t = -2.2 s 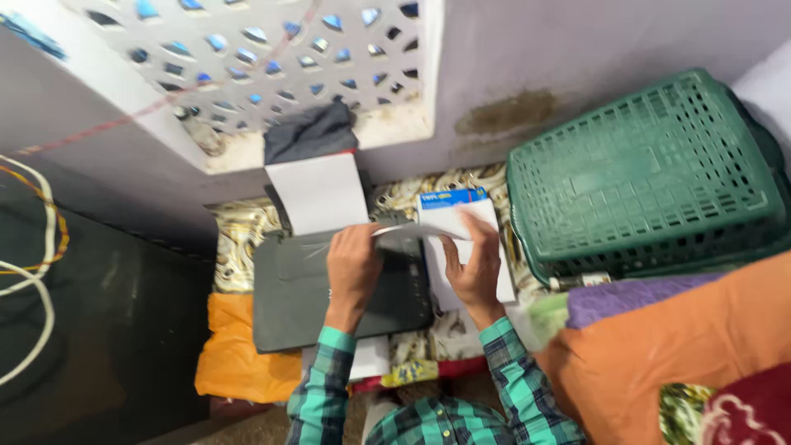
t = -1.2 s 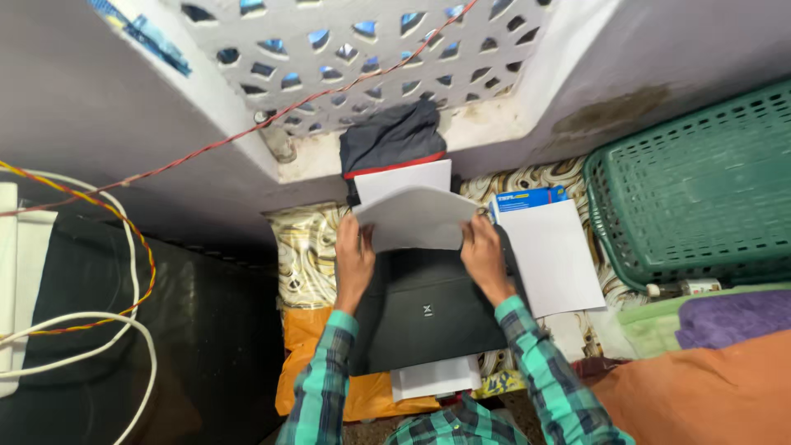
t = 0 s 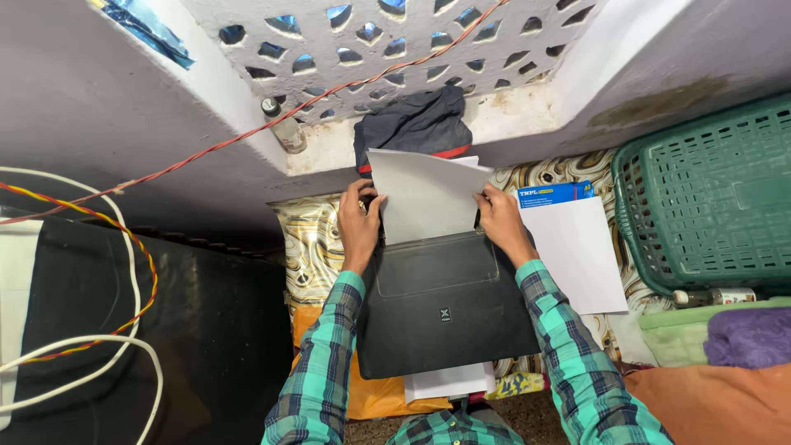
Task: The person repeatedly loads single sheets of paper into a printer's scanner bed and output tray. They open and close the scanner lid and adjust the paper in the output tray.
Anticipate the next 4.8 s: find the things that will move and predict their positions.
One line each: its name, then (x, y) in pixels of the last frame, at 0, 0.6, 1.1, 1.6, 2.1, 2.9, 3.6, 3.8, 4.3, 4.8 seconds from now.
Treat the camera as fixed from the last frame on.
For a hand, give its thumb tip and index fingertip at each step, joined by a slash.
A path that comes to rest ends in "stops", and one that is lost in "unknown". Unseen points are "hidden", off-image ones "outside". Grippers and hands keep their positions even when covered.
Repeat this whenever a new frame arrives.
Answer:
white paper sheets: (573, 256) (573, 256) (573, 256) (573, 256) (573, 256) (573, 256) (604, 259) (610, 270) (548, 311) (479, 249)
left hand: (382, 196)/(370, 183) (385, 201)/(370, 182) (388, 208)/(366, 182) (549, 307)/(544, 305) (623, 331)/(589, 309) (629, 327)/(589, 308) (650, 319)/(629, 301) (667, 341)/(654, 319) (558, 369)/(557, 361) (442, 272)/(434, 259)
right hand: (477, 194)/(477, 189) (476, 201)/(481, 183) (473, 217)/(477, 188) (582, 278)/(588, 272) (647, 308)/(657, 295) (631, 316)/(647, 298) (657, 308)/(662, 302) (643, 295)/(625, 294) (581, 309)/(572, 307) (530, 255)/(541, 240)

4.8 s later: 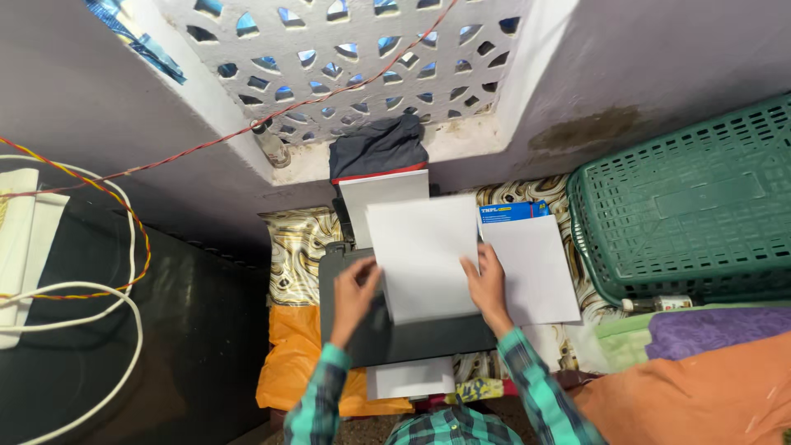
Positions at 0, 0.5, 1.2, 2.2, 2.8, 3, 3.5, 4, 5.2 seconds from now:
white paper sheets: (426, 257) (388, 199) (389, 217) (390, 213) stops
white paper sheets: (531, 269) (531, 269) (531, 269) (531, 269) (531, 269) (531, 269) (531, 269) (531, 269) (522, 305)
left hand: (379, 268)/(375, 259) (339, 204)/(336, 200) (334, 208)/(332, 199) (338, 216)/(333, 200) (441, 285)/(439, 283) (522, 324)/(518, 320) (553, 337)/(517, 321) (566, 336)/(531, 320) (538, 354)/(528, 340)
right hand: (462, 258)/(472, 245) (420, 200)/(426, 191) (420, 208)/(428, 194) (419, 211)/(423, 190) (505, 273)/(511, 276) (561, 308)/(561, 310) (575, 318)/(593, 309) (568, 326)/(591, 311) (555, 312)/(540, 316)

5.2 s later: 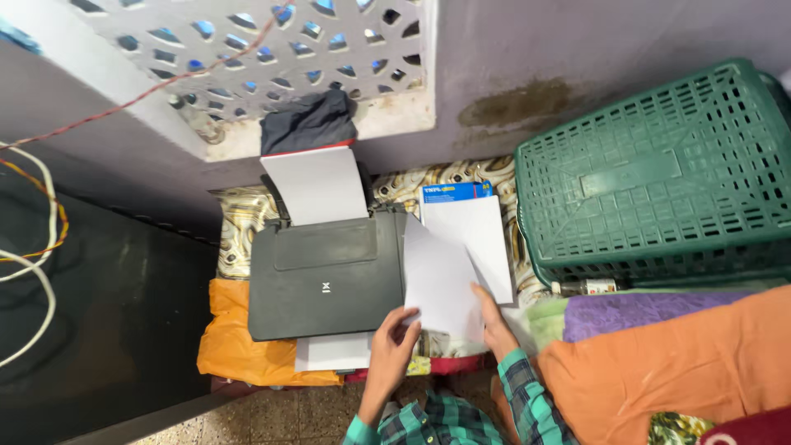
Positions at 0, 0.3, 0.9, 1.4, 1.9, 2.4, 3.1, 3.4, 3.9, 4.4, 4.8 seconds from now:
white paper sheets: (440, 279) (420, 289) (325, 266) (305, 255) (294, 173) (299, 170) (312, 178) (314, 183) (307, 182) stops
left hand: (418, 323)/(416, 311) (378, 349)/(376, 333) (251, 287)/(249, 279) (234, 278)/(234, 267) (242, 188)/(242, 183) (248, 179)/(247, 175) (256, 187)/(251, 183) (260, 194)/(250, 179) (303, 248)/(300, 241) (357, 338)/(356, 338) (313, 368)/(320, 365)
right hand: (475, 287)/(465, 290) (444, 294)/(451, 284) (340, 279)/(352, 261) (332, 266)/(337, 264) (313, 185)/(316, 179) (320, 175)/(322, 168) (338, 185)/(342, 180) (346, 198)/(350, 190) (399, 234)/(401, 226) (442, 308)/(448, 307) (355, 347)/(360, 343)

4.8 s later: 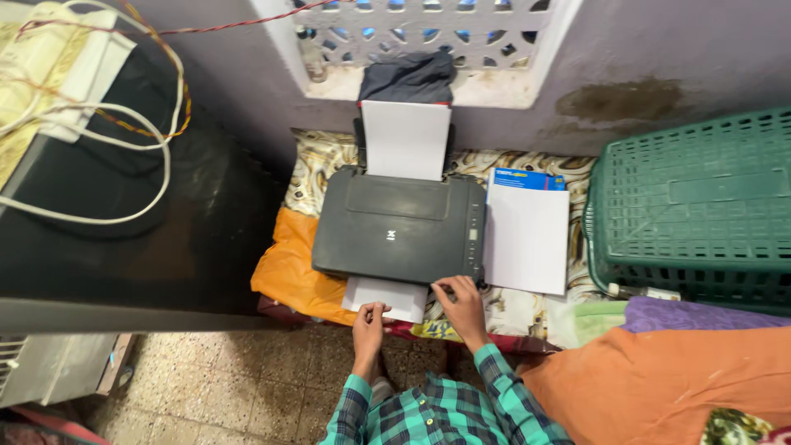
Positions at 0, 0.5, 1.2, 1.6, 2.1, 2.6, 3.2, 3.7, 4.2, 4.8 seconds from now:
black printer scanner lid: (391, 231) (387, 231) (379, 153) (396, 209) (396, 228) stops
left hand: (379, 304)/(383, 305) (314, 290)/(297, 271) (314, 291)/(304, 255) (311, 284)/(306, 255) (309, 292)/(299, 259) (308, 298)/(299, 259) (373, 312)/(377, 301) (497, 323)/(499, 313) (537, 293)/(519, 291) (554, 286)/(534, 279)
right hand: (436, 287)/(441, 285) (390, 283)/(399, 268) (396, 142)/(402, 139) (411, 248)/(389, 232) (402, 279)/(389, 263) (385, 281)/(390, 264) (426, 289)/(428, 271) (557, 304)/(567, 294) (565, 291)/(591, 284) (559, 293)/(588, 285)

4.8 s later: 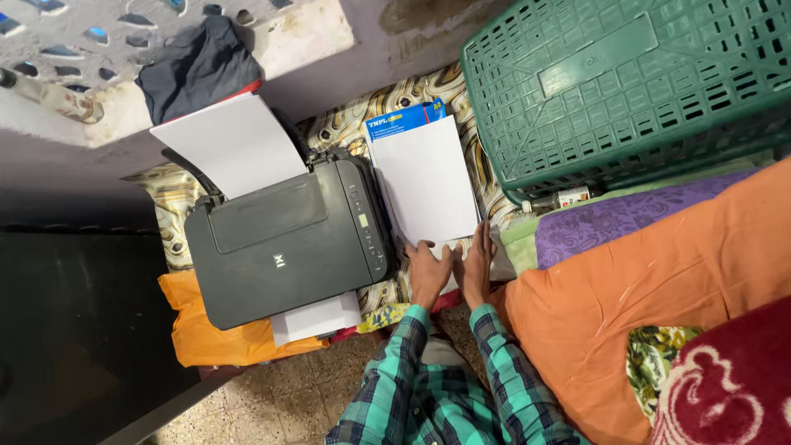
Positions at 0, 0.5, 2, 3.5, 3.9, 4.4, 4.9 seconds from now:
white paper sheets: (426, 183) (427, 182) (132, 362) (205, 136) (224, 138) (239, 144) (224, 146)
left hand: (446, 247)/(429, 244) (420, 235)/(417, 220) outside (148, 170)/(124, 160) (156, 169)/(137, 161) (157, 188)/(127, 170) (250, 220)/(254, 217)
right hand: (459, 246)/(483, 224) (473, 238)/(485, 230) (145, 401)/(149, 380) (210, 145)/(214, 133) (221, 148)/(224, 135) (254, 168)/(254, 137) (364, 207)/(369, 193)

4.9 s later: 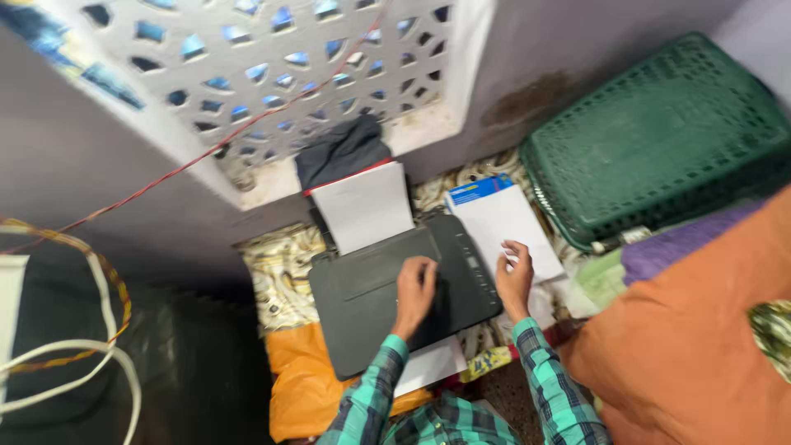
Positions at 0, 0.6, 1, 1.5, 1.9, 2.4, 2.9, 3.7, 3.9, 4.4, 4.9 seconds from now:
white paper sheets: (504, 231) (504, 231) (504, 231) (504, 231) (521, 247) (510, 291) (442, 384) (409, 327) (416, 333) (371, 236) (365, 206)
left hand: (432, 265)/(430, 263) (546, 286)/(510, 280) (549, 283)/(507, 283) (553, 281)/(520, 283) (553, 273)/(528, 264) (546, 332)/(534, 316) (430, 408)/(412, 390) (376, 383)/(368, 370) (371, 361)/(368, 348) (339, 240)/(338, 234) (339, 224)/(329, 226)
right hand: (502, 257)/(508, 245) (571, 278)/(579, 263) (561, 283)/(579, 266) (556, 285)/(574, 266) (565, 279)/(578, 267) (551, 297)/(542, 297) (500, 378)/(496, 370) (462, 347)/(461, 337) (462, 332)/(455, 315) (422, 205)/(420, 201) (405, 196)/(409, 197)

